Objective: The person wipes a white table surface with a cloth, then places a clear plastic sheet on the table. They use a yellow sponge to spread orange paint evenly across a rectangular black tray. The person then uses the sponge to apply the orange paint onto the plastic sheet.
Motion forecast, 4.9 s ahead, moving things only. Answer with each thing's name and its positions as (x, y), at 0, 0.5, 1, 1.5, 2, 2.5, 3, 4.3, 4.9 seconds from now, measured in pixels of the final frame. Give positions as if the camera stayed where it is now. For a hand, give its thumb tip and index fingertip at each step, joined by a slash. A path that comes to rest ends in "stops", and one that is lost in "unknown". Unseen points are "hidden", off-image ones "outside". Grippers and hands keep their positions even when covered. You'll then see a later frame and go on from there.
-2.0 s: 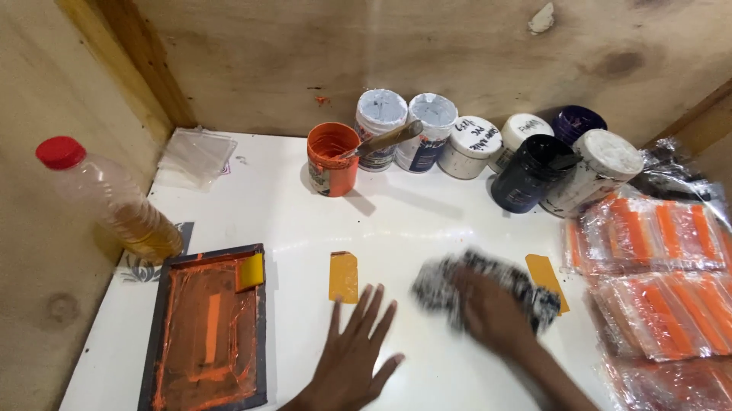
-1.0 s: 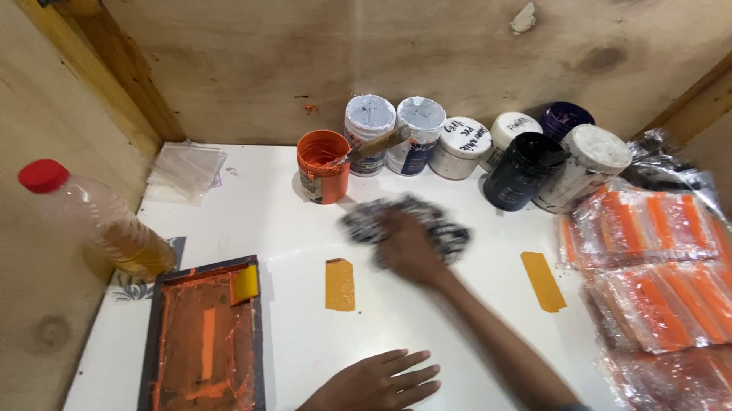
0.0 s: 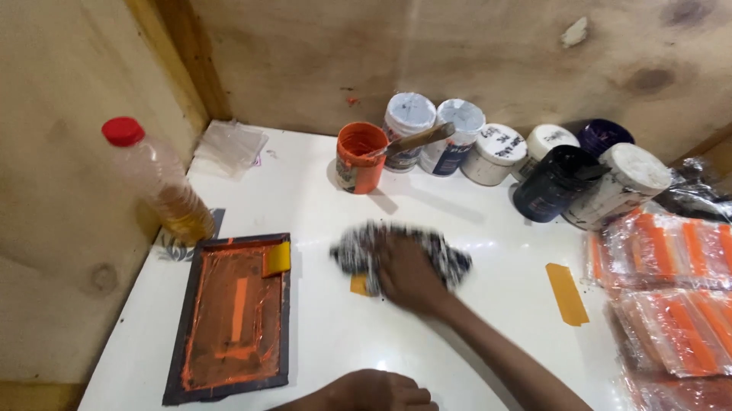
black and white patterned cloth: (400, 256) (423, 353) (370, 355) (356, 265) (373, 340) (378, 339) (279, 144) (289, 144) (289, 144)
clear plastic sheet: (232, 147) (232, 147) (232, 147) (232, 147) (232, 147) (232, 147) (232, 147) (234, 124) (247, 139)
left hand: outside (349, 283)/(362, 294) (297, 247)/(340, 249) (342, 282)/(362, 269) (321, 236)/(318, 211) (227, 200)/(247, 194) (187, 190)/(135, 170) (203, 188)/(144, 179) (267, 212)/(233, 190)
right hand: (380, 266)/(366, 244) (395, 408)/(375, 393) (346, 390)/(327, 386) (359, 265)/(339, 243) (348, 366)/(345, 365) outside/(352, 405) (283, 139)/(266, 135) (245, 121)/(256, 122) (274, 119)/(269, 116)

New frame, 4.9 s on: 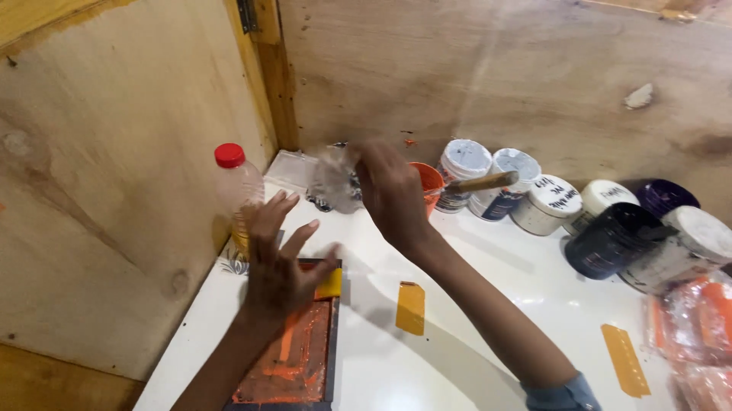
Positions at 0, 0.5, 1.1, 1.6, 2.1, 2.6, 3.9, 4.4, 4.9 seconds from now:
clear plastic sheet: (333, 176) (449, 311) (542, 349) (532, 339) (529, 339) (534, 341) (594, 381) stops
black rectangular screen tray with orange paint: (293, 340) (293, 340) (293, 340) (293, 340) (293, 340) (293, 340) (288, 336) (298, 335) (427, 318)
left hand: (337, 241)/(317, 220) (400, 287)/(389, 248) (456, 320)/(461, 285) (440, 316)/(447, 297) (477, 320)/(471, 296) (489, 348)/(484, 311) (241, 307)/(243, 276) (255, 312)/(258, 281) (406, 298)/(398, 266)
right hand: (356, 160)/(352, 157) (456, 299)/(456, 283) (585, 318)/(583, 318) (574, 310)/(576, 311) (529, 315)/(537, 296) (522, 338)/(529, 301) (405, 364)/(393, 322) (342, 364)/(352, 305) (479, 350)/(482, 304)

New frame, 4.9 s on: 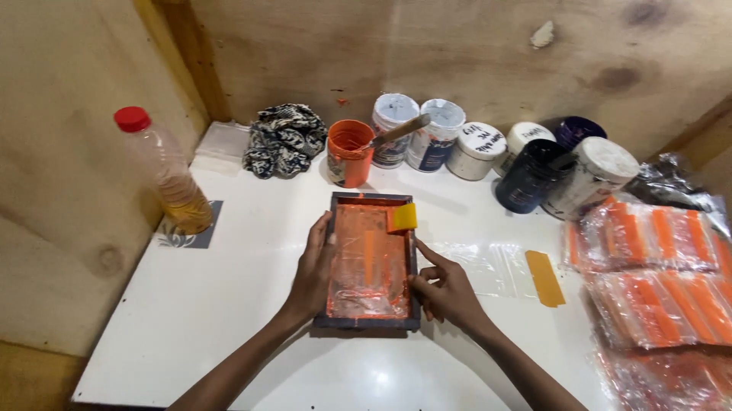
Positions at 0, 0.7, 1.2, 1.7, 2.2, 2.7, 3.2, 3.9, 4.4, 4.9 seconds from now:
black rectangular screen tray with orange paint: (369, 261) (392, 268) stops
yellow sponge squeegee: (401, 218) (401, 218) (401, 218) (401, 218) (419, 230) (409, 229) (381, 210) (372, 194) (367, 197) (369, 201)
left hand: (335, 237)/(330, 212) (355, 250)/(348, 216) (356, 255)/(350, 219) (356, 255)/(351, 221) (365, 254)/(360, 219) (365, 258)/(362, 221) (366, 262)/(361, 211) (365, 264)/(363, 217) stops
right hand: (412, 279)/(415, 240) (432, 287)/(433, 250) (431, 288)/(432, 252) (432, 287)/(434, 255) (439, 230)/(430, 220) (426, 224)/(426, 211) (410, 216)/(405, 204) (411, 214)/(404, 203) (403, 220)/(400, 215) (410, 226)/(400, 222)

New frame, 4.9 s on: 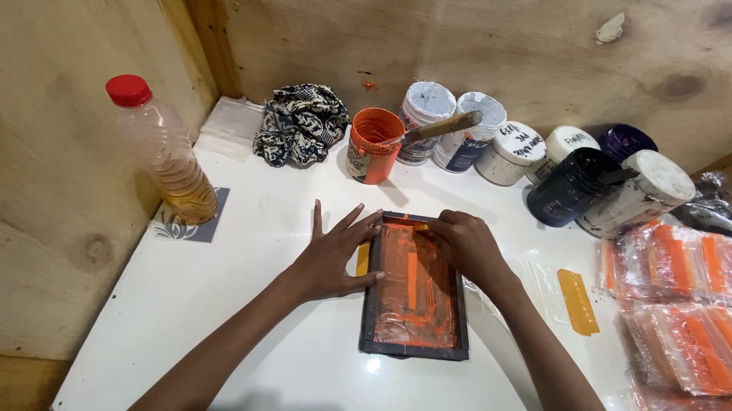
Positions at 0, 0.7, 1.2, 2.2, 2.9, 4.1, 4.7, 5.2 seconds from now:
yellow sponge squeegee: (423, 228) (423, 238) (422, 254) (406, 229) (404, 261) (411, 321) (451, 255) (448, 256)
left hand: (384, 281)/(384, 227) (384, 279)/(383, 229) (384, 280)/(383, 230) (385, 280)/(384, 228) (384, 280)/(383, 230) (383, 279)/(380, 229) (379, 262)/(371, 230) (382, 276)/(368, 245)
right hand: (434, 237)/(424, 231) (431, 247)/(426, 245) (430, 249)/(430, 239) (408, 232)/(407, 229) (418, 265)/(409, 261) (429, 326)/(418, 315) (457, 252)/(462, 237) (485, 251)/(476, 236)

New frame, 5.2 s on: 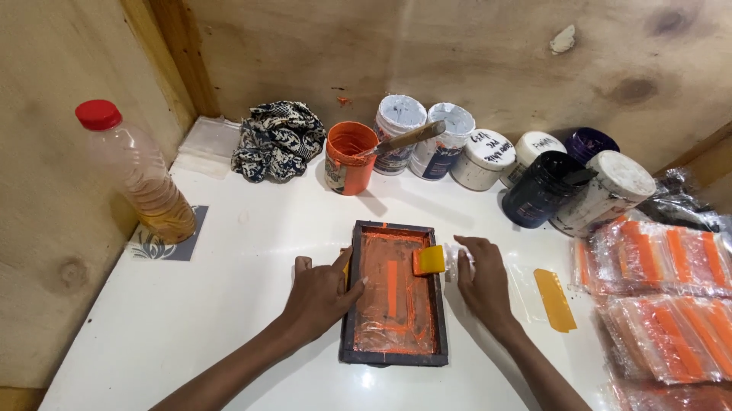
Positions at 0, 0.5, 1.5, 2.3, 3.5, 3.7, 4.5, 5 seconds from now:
black rectangular screen tray with orange paint: (393, 292) (394, 293) (394, 294) (392, 293) (310, 242) (313, 242) (412, 285) (423, 288)
left hand: (362, 282)/(349, 253) (361, 276)/(362, 256) (358, 277)/(356, 253) (358, 277)/(354, 251) (264, 224)/(267, 230) (268, 225)/(269, 226) (378, 269)/(386, 253) (389, 271)/(391, 267)
right hand: (463, 253)/(455, 239) (438, 277)/(435, 243) (435, 276)/(432, 245) (434, 277)/(432, 247) (393, 316)/(379, 298) (382, 324)/(371, 305) (456, 289)/(455, 260) (462, 292)/(460, 264)

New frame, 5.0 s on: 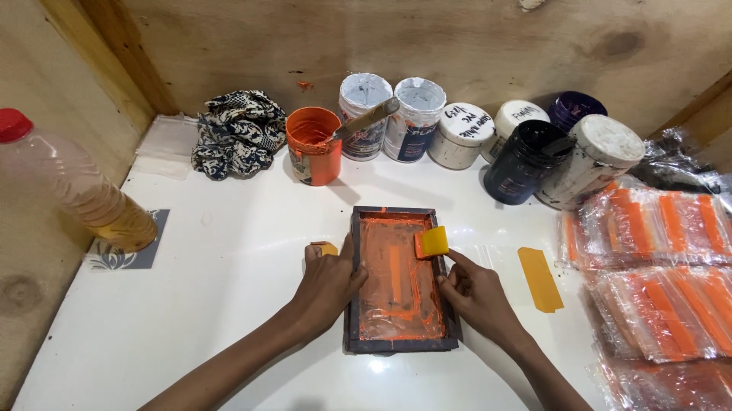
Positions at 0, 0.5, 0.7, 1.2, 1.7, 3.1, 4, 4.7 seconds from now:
yellow sponge squeegee: (431, 242) (431, 242) (431, 242) (429, 243) (415, 219) (392, 230) (388, 268) (393, 330)
left hand: (359, 265)/(363, 259) (361, 267)/(360, 249) (362, 270)/(347, 245) (352, 238)/(354, 205) (355, 250)/(358, 211) (360, 251)/(357, 212) stops
right hand: (442, 279)/(440, 249) (440, 283)/(440, 251) (438, 279)/(444, 257) (439, 245)/(445, 228) (433, 216)/(426, 204) (400, 230)/(392, 226) (399, 266)/(398, 265) (415, 321)/(398, 317)

